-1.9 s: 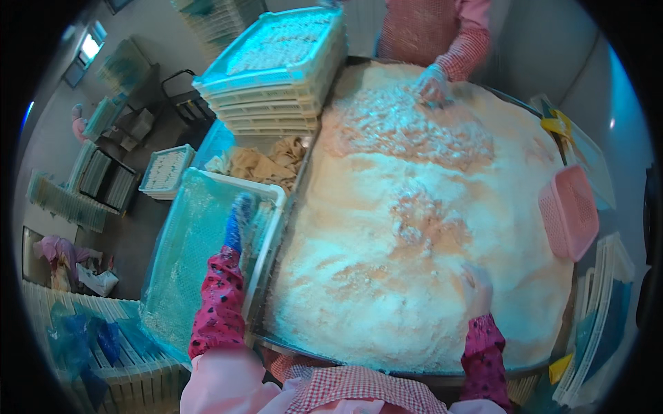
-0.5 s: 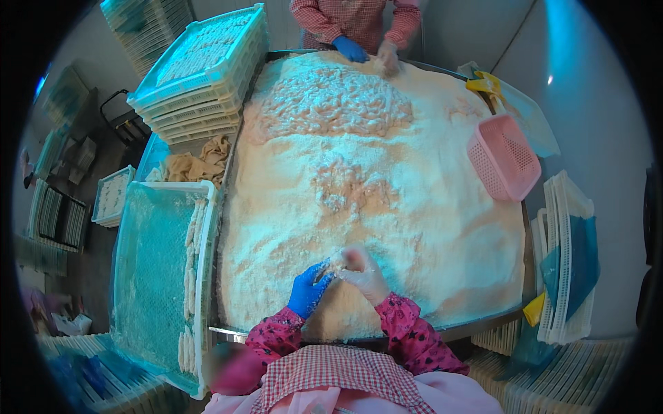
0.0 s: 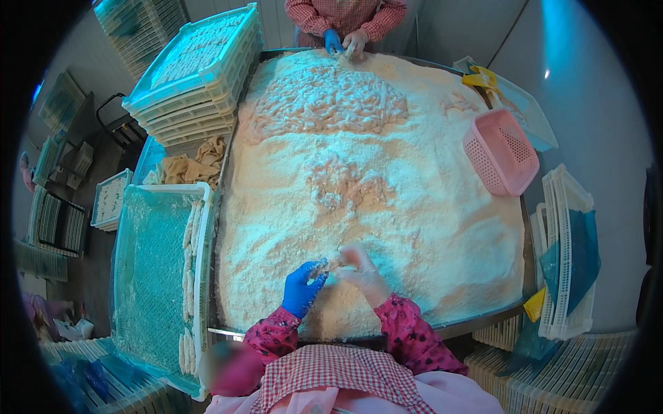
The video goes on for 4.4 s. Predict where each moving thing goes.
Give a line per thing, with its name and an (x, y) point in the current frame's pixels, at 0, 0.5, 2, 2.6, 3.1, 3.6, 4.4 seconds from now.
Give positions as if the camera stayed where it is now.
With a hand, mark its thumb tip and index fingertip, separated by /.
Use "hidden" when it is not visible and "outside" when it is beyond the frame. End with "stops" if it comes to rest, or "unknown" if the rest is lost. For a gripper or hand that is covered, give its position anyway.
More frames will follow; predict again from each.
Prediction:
flour-coated meat strips: (327, 268) (332, 267) (316, 257) (305, 263) (305, 263) (301, 262) (321, 252)
small floury meat scrap: hidden hidden (361, 257) (355, 256) (426, 239) hidden hidden
left hand: (325, 275)/(323, 262) (324, 274)/(326, 261) (315, 256)/(320, 246) (296, 257)/(301, 248) (296, 255)/(303, 249) (290, 257)/(297, 251) (321, 258)/(323, 248)
right hand: (339, 268)/(344, 254) (350, 264)/(348, 256) (362, 252)/(357, 241) (356, 252)/(350, 239) (436, 231)/(429, 221) (483, 222)/(487, 217) (395, 263)/(389, 246)

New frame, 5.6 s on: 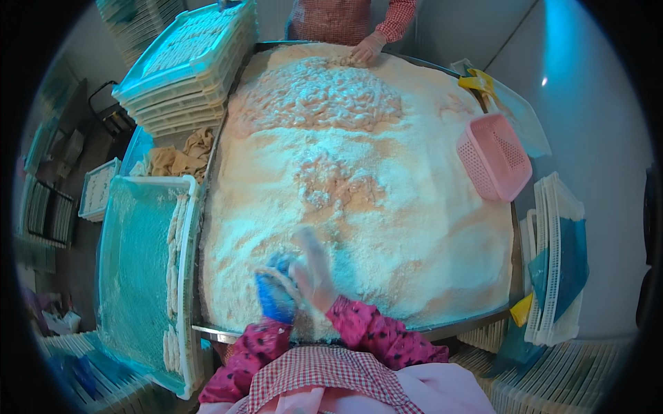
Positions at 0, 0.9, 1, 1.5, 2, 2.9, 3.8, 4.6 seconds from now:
flour-coated meat strips: (282, 279) (307, 254) (290, 261) (293, 257) (290, 250) (319, 261) (303, 257) (160, 213)
left hand: (276, 267)/(275, 258) (308, 261)/(302, 243) (281, 252)/(291, 239) (272, 240)/(283, 223) (291, 272)/(286, 232) (329, 281)/(326, 245) (307, 281)/(306, 242) (161, 200)/(169, 190)
right hand: (298, 261)/(307, 233) (359, 284)/(360, 277) (350, 271)/(349, 265) (312, 263)/(301, 252) (294, 290)/(288, 245) (363, 289)/(342, 248) (303, 302)/(308, 253) (371, 188)/(367, 176)

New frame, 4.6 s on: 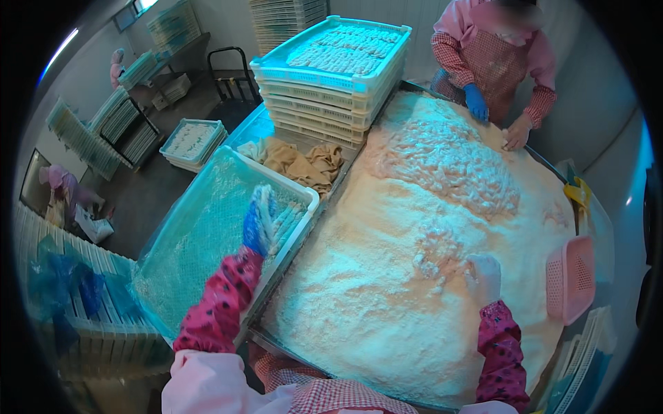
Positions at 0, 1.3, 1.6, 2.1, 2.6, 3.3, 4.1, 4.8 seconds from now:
flour-coated meat strips: hidden hidden hidden (378, 297) (388, 307) (409, 325) (403, 322) (399, 321)
left hand: (271, 201)/(280, 192) (383, 321)/(383, 309) (383, 333)/(391, 310) (370, 304)/(378, 284) (390, 318)/(401, 310) (387, 338)/(383, 301) (347, 318)/(333, 292) (385, 331)/(393, 309)
right hand: (468, 272)/(470, 261) (434, 324)/(440, 321) (457, 340)/(461, 330) (431, 341)/(435, 323) (453, 330)/(457, 318) (374, 341)/(389, 301) (436, 324)/(439, 311) (418, 326)/(423, 312)

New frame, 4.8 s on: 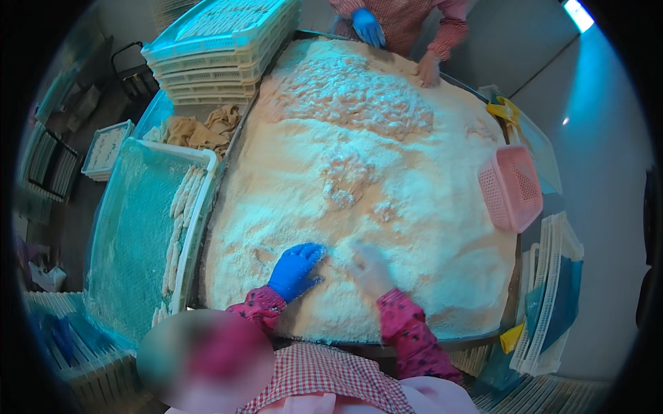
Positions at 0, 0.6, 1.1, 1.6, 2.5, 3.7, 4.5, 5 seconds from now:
flour-coated meat strips: (326, 259) (334, 280) (217, 241) (195, 241) (168, 252) stops
flour-coated meat strips: hidden hidden hidden hidden (321, 277) (155, 305) hidden hidden
left hand: (320, 275)/(322, 250) (331, 262)/(347, 257) (197, 234)/(216, 220) (209, 241)/(202, 223) (330, 279)/(330, 250) (143, 297)/(145, 285) (278, 259)/(276, 235) (316, 261)/(327, 239)
right hand: (354, 263)/(355, 247) (341, 266)/(344, 238) (353, 251)/(362, 230) (359, 270)/(353, 252) (312, 268)/(314, 240) (334, 251)/(330, 245) (344, 254)/(349, 244) (334, 268)/(338, 250)

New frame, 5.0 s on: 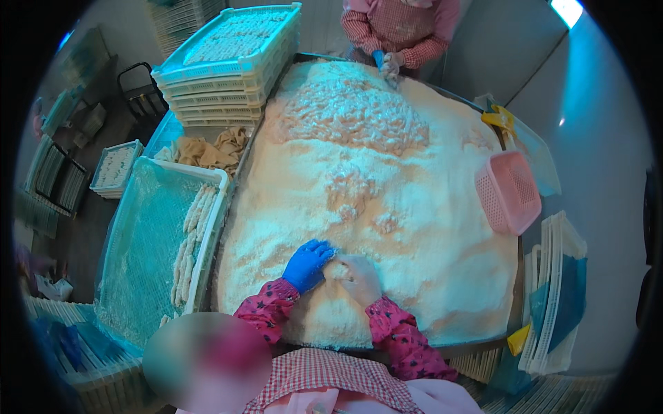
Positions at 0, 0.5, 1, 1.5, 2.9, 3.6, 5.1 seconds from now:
flour-coated meat strips: (334, 268) (306, 246) (315, 261) (326, 277) (210, 256) (155, 294) (174, 265)
left hand: (323, 272)/(333, 251) (311, 257)/(306, 232) (304, 277)/(303, 261) (312, 276)/(315, 261) (189, 252)/(203, 233) (152, 293)/(149, 282) (309, 270)/(316, 256)
right hand: (340, 278)/(344, 261) (367, 252)/(371, 243) (367, 265)/(370, 247) (311, 282)/(312, 255) (327, 290)/(323, 269) (265, 307)/(256, 297) (379, 269)/(381, 258)

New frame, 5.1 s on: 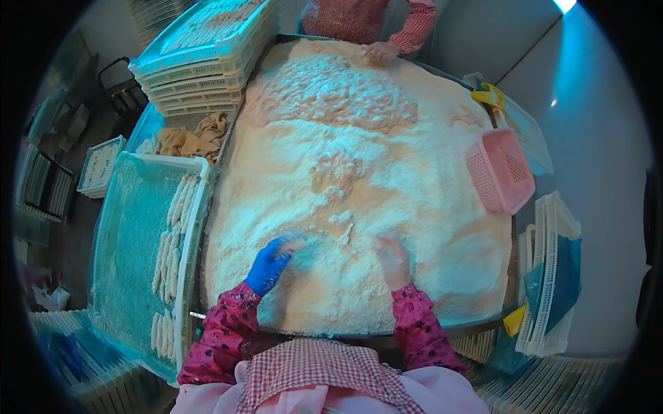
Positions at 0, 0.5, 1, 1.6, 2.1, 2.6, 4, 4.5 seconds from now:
flour-coated meat strips: (291, 245) (302, 264) (306, 265) (318, 267) (223, 277) (147, 324) stops
flour-coated meat strips: hidden hidden hidden hidden hidden hidden (323, 255) (301, 236)
left hand: (295, 257)/(301, 242) (303, 273)/(306, 256) (288, 252)/(304, 242) (315, 290)/(304, 256) (202, 267)/(220, 255) (137, 316)/(135, 305) (301, 261)/(313, 256) (302, 239)/(305, 227)
right hand: (367, 252)/(369, 241) (356, 268)/(356, 257) (331, 276)/(329, 263) (311, 287)/(304, 251) (338, 252)/(361, 220) (371, 235)/(373, 230) (376, 258)/(379, 245) (379, 241)/(377, 230)

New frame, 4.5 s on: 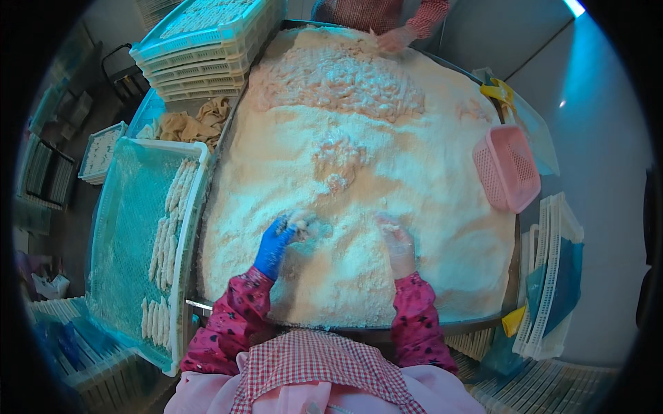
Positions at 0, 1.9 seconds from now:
flour-coated meat strips: (299, 225) (342, 251)
left hand: (300, 228)/(304, 215) (327, 251)/(340, 244)
right hand: (379, 231)/(377, 220) (335, 241)/(339, 211)

